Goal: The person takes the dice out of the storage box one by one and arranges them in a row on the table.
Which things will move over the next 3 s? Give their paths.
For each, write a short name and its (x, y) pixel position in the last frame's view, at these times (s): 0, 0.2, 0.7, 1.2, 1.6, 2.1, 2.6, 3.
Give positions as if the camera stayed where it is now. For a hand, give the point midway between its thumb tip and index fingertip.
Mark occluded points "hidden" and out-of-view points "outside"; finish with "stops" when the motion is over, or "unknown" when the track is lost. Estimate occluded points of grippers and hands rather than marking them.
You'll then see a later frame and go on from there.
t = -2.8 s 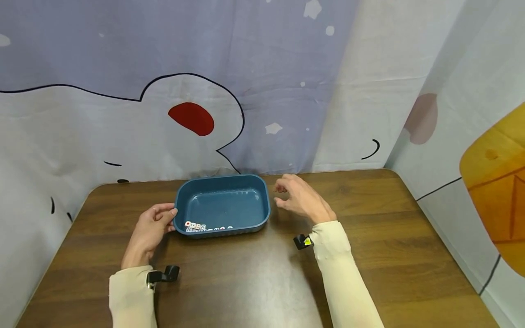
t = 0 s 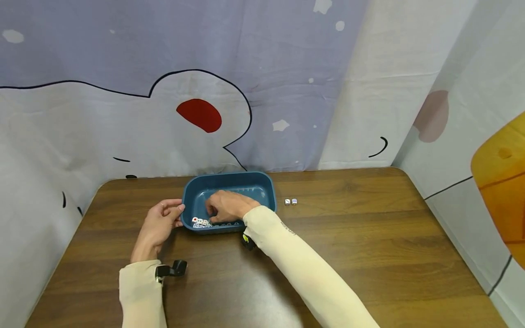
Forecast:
small white die: hidden hidden (209, 222) (212, 219) (213, 219) (215, 217) (219, 215) (224, 214)
right hand: (209, 218) (209, 219) (209, 221) (210, 222) (211, 221) (214, 219) (219, 215) (224, 215)

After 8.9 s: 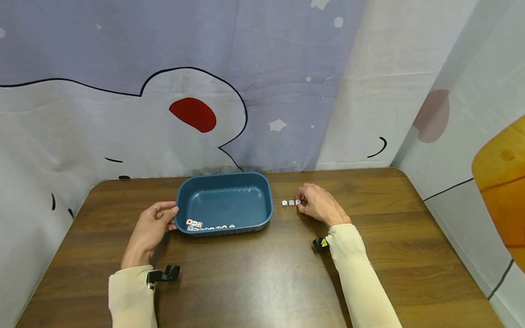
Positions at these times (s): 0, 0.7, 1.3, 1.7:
right hand: (295, 203) (295, 203) (293, 200) (280, 198)

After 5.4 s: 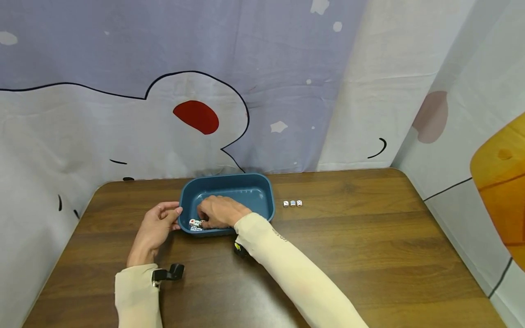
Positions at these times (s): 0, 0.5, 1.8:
small white die: (203, 222) (203, 221) (213, 218)
right hand: (202, 222) (203, 222) (215, 218)

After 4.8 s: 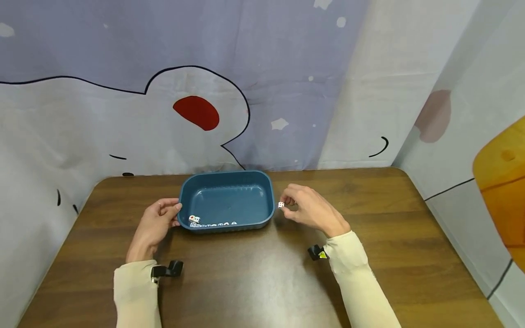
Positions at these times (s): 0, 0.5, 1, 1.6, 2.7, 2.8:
small white die: (281, 205) (293, 200) (302, 197) (307, 198) stops
right hand: (280, 207) (292, 203) (301, 199) stops

